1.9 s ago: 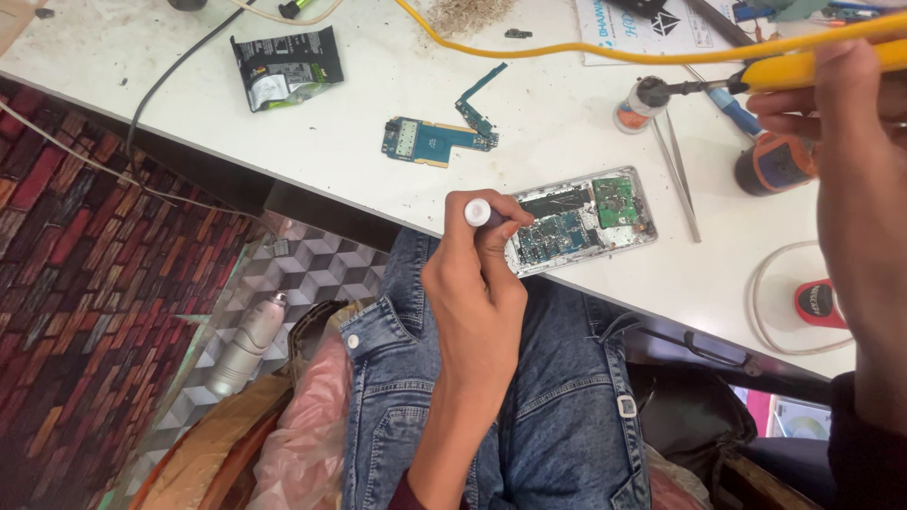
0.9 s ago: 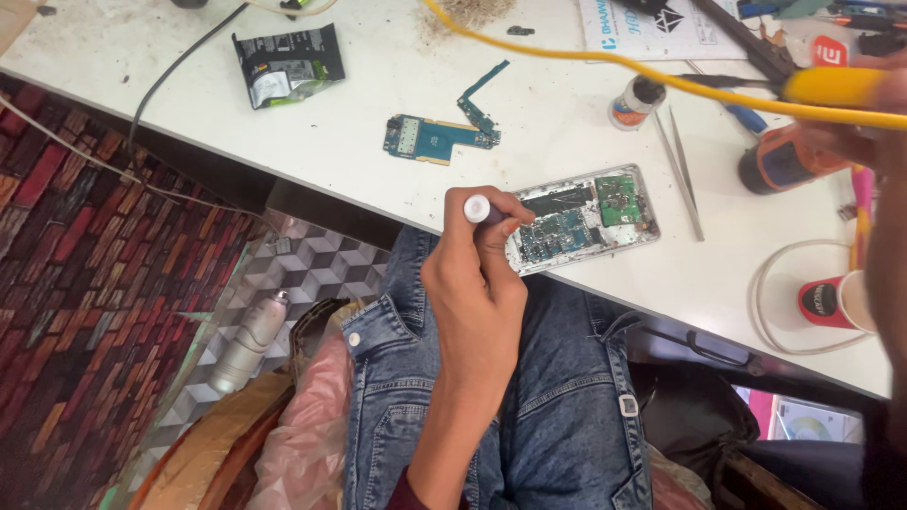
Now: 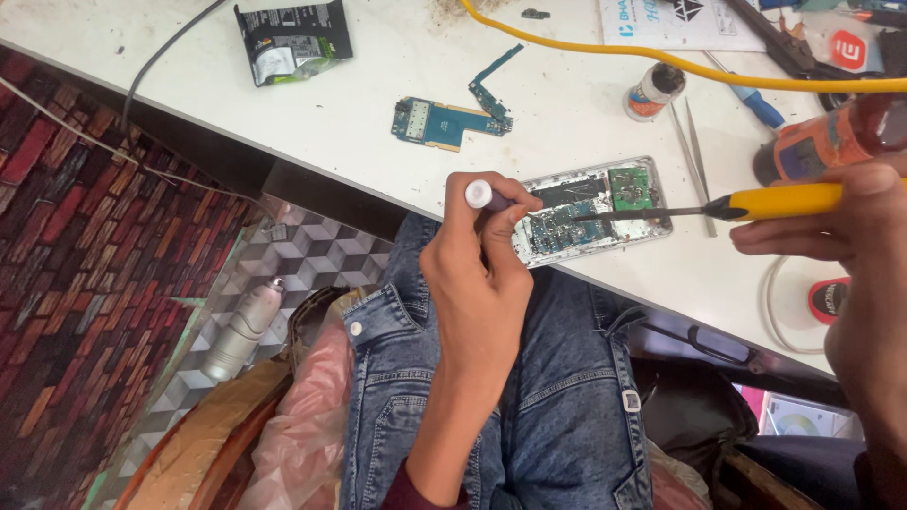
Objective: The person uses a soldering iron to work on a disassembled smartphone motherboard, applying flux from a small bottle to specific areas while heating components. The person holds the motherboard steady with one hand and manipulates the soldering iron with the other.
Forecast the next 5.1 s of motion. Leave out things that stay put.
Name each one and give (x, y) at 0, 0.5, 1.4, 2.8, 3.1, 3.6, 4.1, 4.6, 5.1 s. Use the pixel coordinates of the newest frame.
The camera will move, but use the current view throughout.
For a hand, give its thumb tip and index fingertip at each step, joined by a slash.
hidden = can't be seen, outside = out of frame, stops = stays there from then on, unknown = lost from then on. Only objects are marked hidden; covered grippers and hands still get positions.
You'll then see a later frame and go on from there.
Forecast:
yellow soldering iron: (791, 201) (750, 230) (665, 309) (671, 274) (675, 270) stops
purple screwdriver with white cap: (495, 201) (484, 210) (464, 222) (458, 228) stops
left hand: (497, 207)/(508, 196) (488, 215)/(495, 207) (468, 223)/(475, 220) (462, 231)/(467, 225) stops
right hand: (868, 160)/(793, 174) (799, 196)/(759, 200) (674, 303)/(694, 304) (704, 255)/(672, 265) (707, 256)/(679, 265) (709, 255)/(674, 264) (710, 257)/(674, 273) (709, 269)/(676, 282) (711, 268)/(672, 284)

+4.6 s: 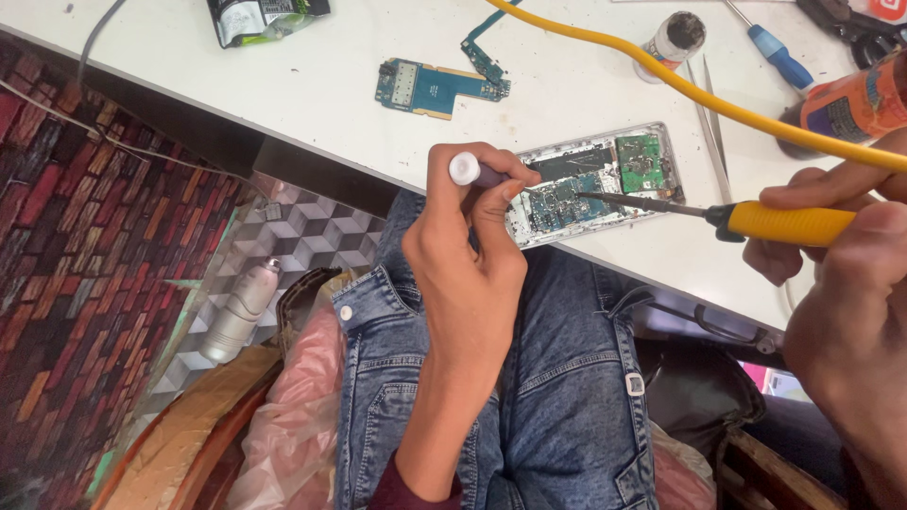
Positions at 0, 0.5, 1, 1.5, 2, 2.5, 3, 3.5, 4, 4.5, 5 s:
yellow soldering iron: (802, 225) (799, 225) (792, 228) (789, 232) (783, 233) (775, 231) (781, 228) (763, 232) (766, 245) (769, 248) (756, 250)
purple screwdriver with white cap: (485, 174) (483, 174) (481, 177) (482, 179) (479, 179) (477, 182) (476, 184) (470, 184) stops
left hand: (490, 179)/(498, 170) (489, 180)/(493, 170) (489, 182)/(493, 175) (487, 185)/(491, 176) (486, 183)/(494, 179) (482, 186)/(490, 179) (482, 184)/(489, 181) (476, 187)/(483, 182) (479, 189)/(482, 185) (478, 188)/(480, 191) (475, 190)/(479, 192)
right hand: (863, 216)/(797, 239) (857, 216)/(784, 244) (853, 219)/(779, 222) (852, 218)/(776, 223) (846, 214)/(773, 220) (851, 216)/(771, 219) (825, 228)/(771, 223) (825, 228)/(753, 221) (788, 229)/(749, 229) (810, 249)/(763, 241) (810, 247)/(754, 242)

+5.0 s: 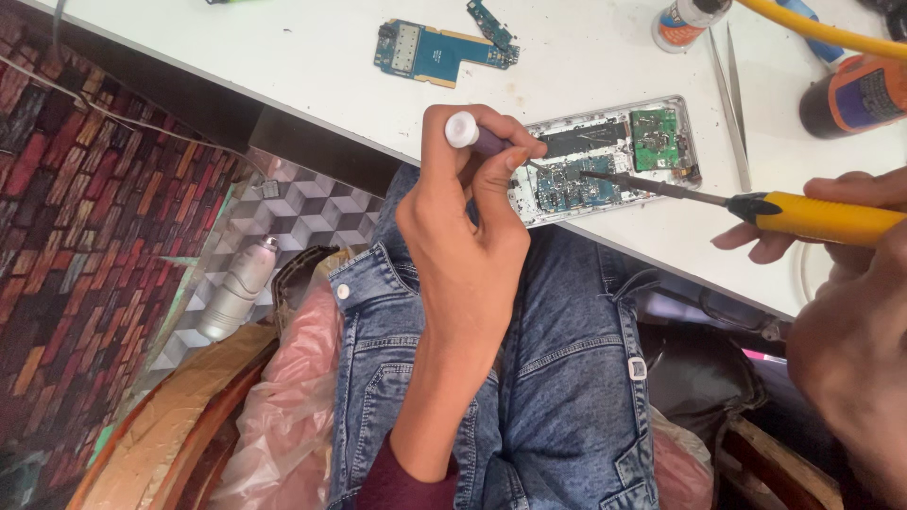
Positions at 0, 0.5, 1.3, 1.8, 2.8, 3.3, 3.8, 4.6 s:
yellow soldering iron: (825, 221) (805, 241) (782, 254) (794, 247) (792, 243) (787, 242) stops
right hand: (902, 215)/(820, 212) (890, 228)/(811, 223) (872, 240)/(799, 235) (871, 238)/(803, 238) (861, 251)/(820, 244) (860, 246)/(818, 237) (870, 239)/(777, 247) (862, 237)/(778, 244)

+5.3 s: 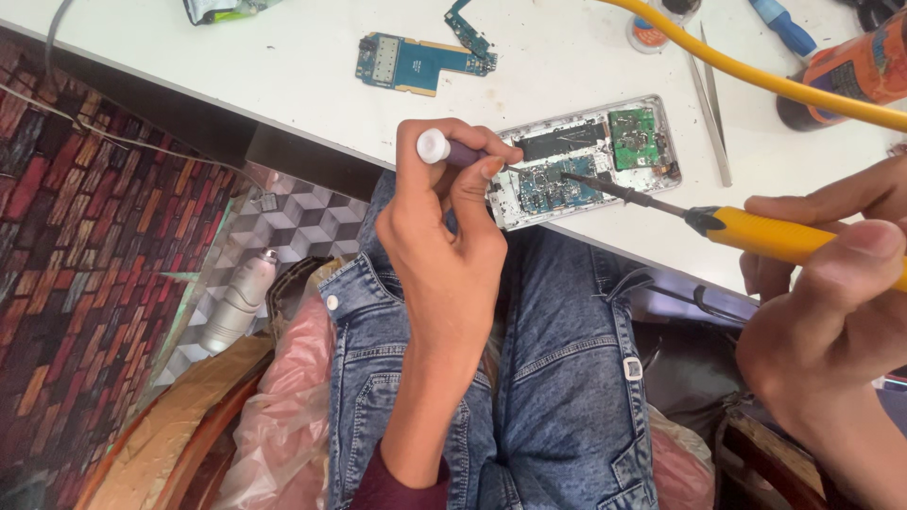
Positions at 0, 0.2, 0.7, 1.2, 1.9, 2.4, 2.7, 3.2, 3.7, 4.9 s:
yellow soldering iron: (791, 242) (786, 242) (780, 244) (781, 243) (781, 242) (781, 243) (791, 243) (897, 240) outside outside
purple screwdriver with white cap: (461, 154) (459, 154) (455, 156) (454, 155) (451, 155) (453, 156) (455, 157) (512, 139) (573, 111) (644, 69)
left hand: (468, 151)/(473, 155) (467, 150)/(473, 154) (467, 153)/(469, 154) (465, 156)/(465, 153) (465, 154)/(467, 153) (464, 155)/(466, 152) (464, 163)/(472, 152) (520, 144)/(534, 130) (578, 121)/(595, 104) (644, 85)/(672, 62)
right hand: (864, 237)/(782, 239) (864, 239)/(781, 240) (859, 230)/(778, 241) (857, 238)/(773, 244) (861, 238)/(777, 240) (858, 230)/(774, 242) (855, 220)/(838, 219) outside outside outside

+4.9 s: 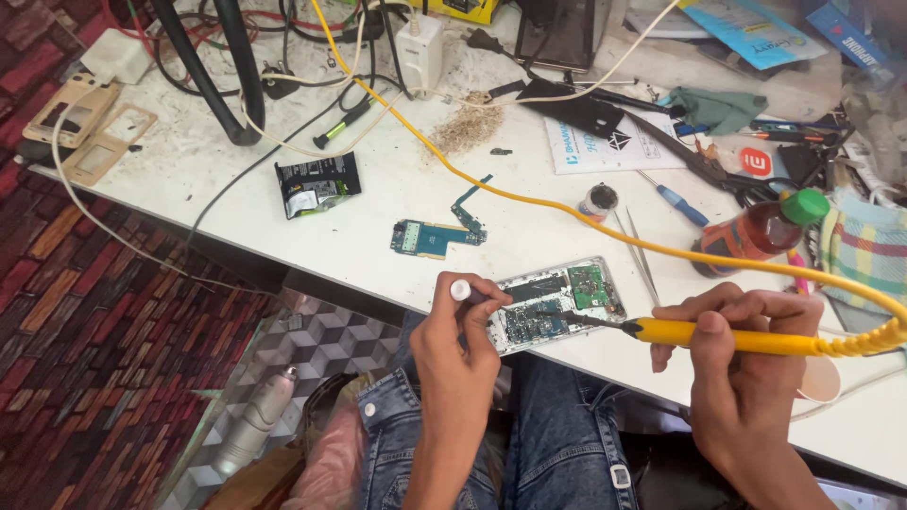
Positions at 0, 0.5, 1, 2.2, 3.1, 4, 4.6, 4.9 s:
yellow soldering iron: (716, 337) (712, 346) (706, 347) (723, 337) (729, 352) (728, 369) (816, 288) (852, 204)
purple screwdriver with white cap: (473, 296) (477, 297) (476, 303) (476, 302) (482, 302) (488, 301) (497, 298) (499, 295)
left hand: (476, 302)/(485, 294) (478, 305)/(489, 297) (476, 309)/(487, 300) (480, 305)/(491, 298) (486, 303)/(497, 298) (493, 300)/(504, 296) (498, 299)/(510, 292) (502, 298)/(517, 290)
right hand: (707, 319)/(736, 312) (697, 327)/(728, 319) (692, 329)/(717, 324) (709, 347)/(688, 313) (722, 355)/(696, 317) (704, 376)/(689, 342) (797, 286)/(768, 263) (851, 196)/(825, 176)

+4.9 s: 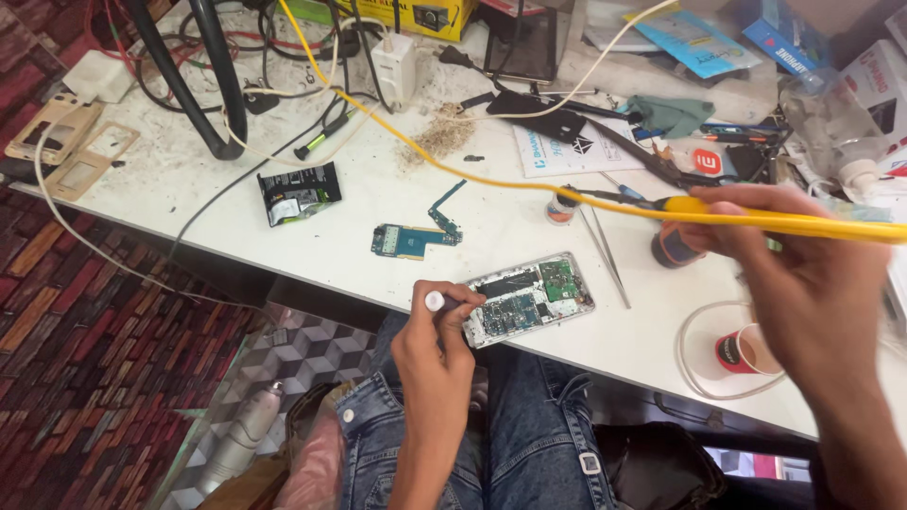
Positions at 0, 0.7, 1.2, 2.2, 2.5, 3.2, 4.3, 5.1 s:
yellow soldering iron: (726, 215) (679, 210) (693, 276) (679, 280) (686, 283) (696, 302) (701, 301) (695, 293)
right hand: (721, 210)/(707, 192) (662, 207)/(660, 187) (691, 265)/(672, 262) (667, 271)/(655, 272) (676, 280)/(668, 272) (679, 301)/(663, 282) (689, 300)/(671, 279) (683, 289)/(670, 274)

